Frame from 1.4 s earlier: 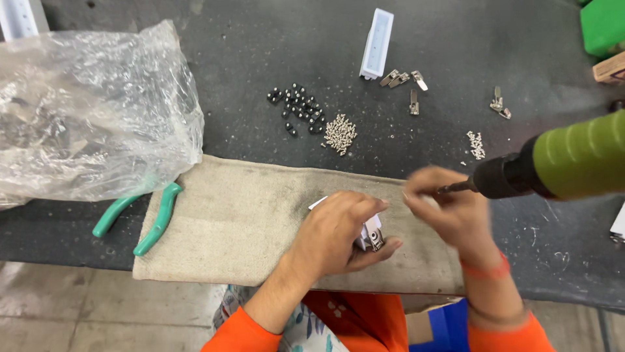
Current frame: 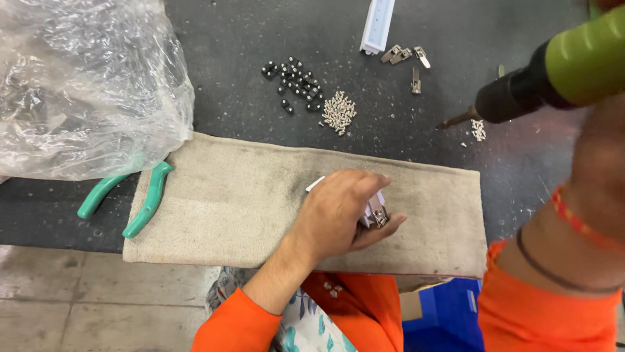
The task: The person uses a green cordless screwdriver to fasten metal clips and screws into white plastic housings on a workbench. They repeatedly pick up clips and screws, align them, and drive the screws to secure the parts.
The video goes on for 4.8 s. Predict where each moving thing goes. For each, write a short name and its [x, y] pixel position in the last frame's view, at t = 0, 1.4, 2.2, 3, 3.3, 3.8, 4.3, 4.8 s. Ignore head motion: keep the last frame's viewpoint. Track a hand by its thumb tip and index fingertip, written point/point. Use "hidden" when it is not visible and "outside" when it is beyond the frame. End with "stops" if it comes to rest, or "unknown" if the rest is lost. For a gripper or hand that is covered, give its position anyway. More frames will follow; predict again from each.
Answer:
green electric screwdriver: [581, 64] [553, 257] [577, 264] [575, 271] [569, 295] [538, 301] [577, 214] outside
white plastic housing: [369, 207] [377, 209] [381, 212] [381, 214] [330, 193] [340, 198] [364, 213] [350, 214]
metal clip: [378, 212] [391, 215] [393, 217] [392, 219] [398, 230] [386, 226] [374, 221] [300, 231]
left hand: [403, 219]/[383, 177] [411, 225]/[394, 178] [413, 227]/[397, 180] [413, 227]/[397, 183] [414, 235]/[401, 197] [426, 235]/[406, 210] [400, 220]/[381, 184] [341, 227]/[323, 191]
right hand: [567, 108]/[568, 107] [612, 292]/[597, 299] [599, 269]/[592, 267] outside/[620, 272] [624, 291]/[611, 286] outside outside/[614, 218] [386, 202]/[386, 181]

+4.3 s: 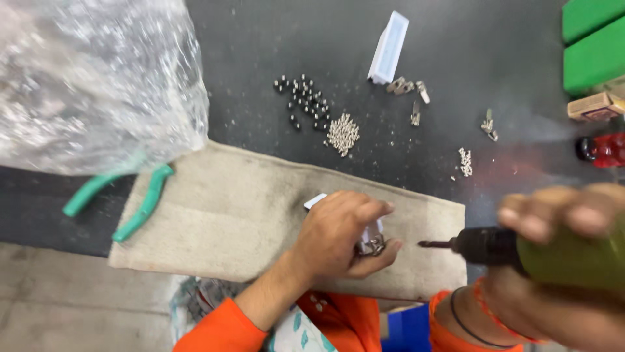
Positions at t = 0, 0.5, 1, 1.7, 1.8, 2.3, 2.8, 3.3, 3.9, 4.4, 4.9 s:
green electric screwdriver: [557, 254] outside outside [556, 214] [555, 216] [540, 219] [544, 195] [584, 155] stops
white plastic housing: [365, 235] [348, 234] [308, 193] [340, 203] [341, 203] [354, 208] [352, 209] [336, 211] [323, 209] [332, 208] [332, 206]
metal clip: [374, 243] [298, 246] hidden hidden hidden hidden hidden hidden hidden hidden hidden
metal clip: [415, 114] [415, 114] [415, 114] [415, 114] [415, 114] [415, 114] [415, 114] [415, 114] [415, 114] [407, 108] [392, 121]
left hand: [397, 244]/[385, 209] [343, 247]/[331, 211] [341, 205]/[322, 165] [364, 216]/[346, 175] [367, 216]/[349, 174] [382, 220]/[362, 177] [381, 220]/[360, 179] [367, 220]/[343, 181] [355, 219]/[331, 181] [361, 217]/[337, 179] [362, 215]/[339, 179]
right hand: outside/[593, 263] [380, 224]/[380, 203] [521, 204]/[604, 149] [574, 243]/[522, 200] [564, 245]/[515, 202] [567, 246]/[517, 206] [573, 232]/[514, 189] [394, 123]/[377, 122] [319, 110]/[319, 102] [400, 110]/[410, 104] [391, 131]/[395, 125]

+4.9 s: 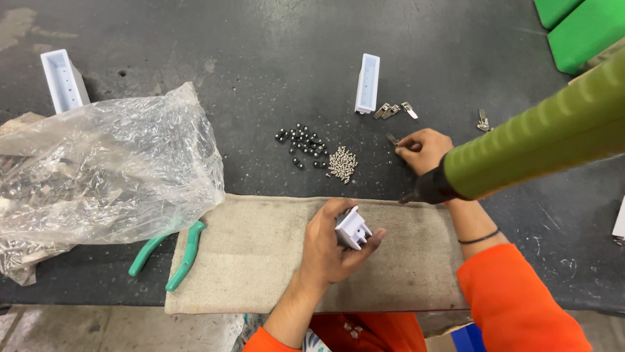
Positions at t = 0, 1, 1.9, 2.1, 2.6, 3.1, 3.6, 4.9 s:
green electric screwdriver: [537, 135] [537, 135] [537, 135] [537, 135] [537, 135] [537, 135] [537, 135] [509, 173]
white plastic housing: [353, 228] [362, 232] [352, 238] [355, 238] [357, 238] [359, 238] [366, 236] [373, 231]
metal clip: [394, 142] [367, 232] [353, 235] [356, 235] [357, 236] [358, 235] [363, 234] [370, 230]
left hand: [382, 232]/[353, 203] [383, 245]/[358, 203] [384, 241]/[360, 208] [385, 244]/[361, 209] [388, 246]/[361, 209] [390, 244]/[363, 207] [397, 243]/[370, 205] [405, 235]/[377, 197]
right hand: [399, 150]/[401, 144] [374, 253]/[381, 228] [383, 183]/[378, 176] [357, 186]/[356, 179] [348, 185]/[349, 181] [349, 191]/[347, 185] [407, 225]/[412, 216] [493, 227]/[512, 236]

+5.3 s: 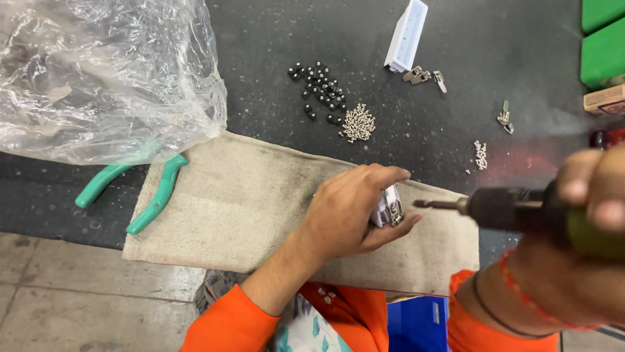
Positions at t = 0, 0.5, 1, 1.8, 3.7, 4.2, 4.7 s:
green electric screwdriver: [576, 217] [558, 238] [534, 252] [570, 236] outside stops
white plastic housing: [386, 206] [385, 208] [387, 209] [383, 214] outside [621, 226] [623, 243]
metal clip: [394, 209] [396, 212] [405, 221] [398, 221] hidden hidden hidden
left hand: [420, 220]/[400, 170] [419, 221]/[402, 174] [420, 236]/[411, 184] [420, 230]/[403, 187] unknown
right hand: [600, 207]/[584, 222] [612, 265]/[605, 252] outside/[617, 284] outside [563, 205]/[585, 211] [562, 217]/[576, 218] [503, 228]/[504, 227]

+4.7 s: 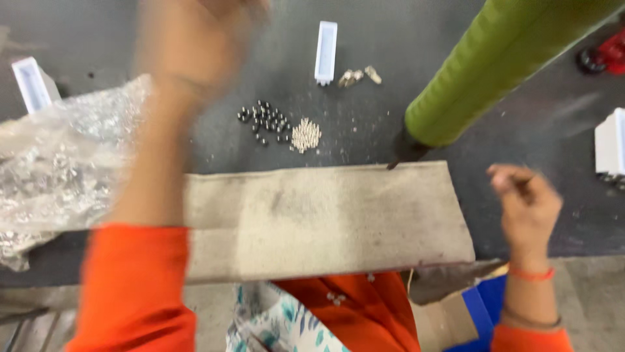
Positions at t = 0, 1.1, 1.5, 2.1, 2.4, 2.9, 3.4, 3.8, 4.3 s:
green electric screwdriver: [498, 59] [498, 59] [505, 128] [525, 180] [552, 195] [534, 190] [496, 190] [481, 186] [500, 200]
white plastic housing: [325, 52] [325, 52] [325, 52] [325, 52] [325, 52] [325, 52] [325, 52] [325, 52] [334, 210]
left hand: [234, 17]/[226, 10] [310, 145]/[310, 151] [266, 134]/[270, 128] [276, 151]/[275, 145] [279, 144]/[276, 139] [275, 133]/[273, 129] [289, 143]/[287, 137] [295, 145]/[292, 139] [330, 201]/[323, 192]
right hand: [497, 178]/[498, 178] [497, 117]/[494, 113] [457, 106]/[449, 98] [467, 159]/[458, 149] [484, 163]/[472, 150] [476, 159]/[460, 144] [446, 162]/[426, 145] [413, 159]/[406, 137] [464, 169]/[450, 159]

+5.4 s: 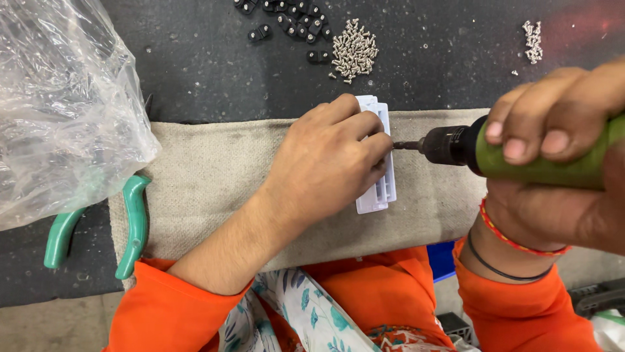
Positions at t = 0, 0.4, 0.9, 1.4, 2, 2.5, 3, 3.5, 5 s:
green electric screwdriver: [552, 152] [561, 143] [561, 138] [553, 126] [618, 107] outside outside outside outside
white plastic housing: [377, 156] [377, 157] [381, 155] [385, 157] [376, 153] [411, 161] [404, 166] [402, 172] [392, 156]
metal clip: outside outside outside outside outside outside outside outside [425, 148]
small black connector: hidden hidden [387, 142] [391, 144] [383, 125] hidden hidden hidden hidden
left hand: [380, 164]/[378, 151] [382, 160]/[376, 151] [375, 213]/[378, 87] [380, 214]/[385, 87] [361, 181]/[400, 136] [439, 165]/[409, 116] [444, 143]/[406, 129] [439, 148]/[407, 133] [410, 149]/[396, 117]
right hand: [617, 165]/[590, 131] [602, 137]/[604, 104] [619, 139]/[590, 125] [611, 108]/[610, 73] outside outside outside outside [441, 134]/[431, 127]

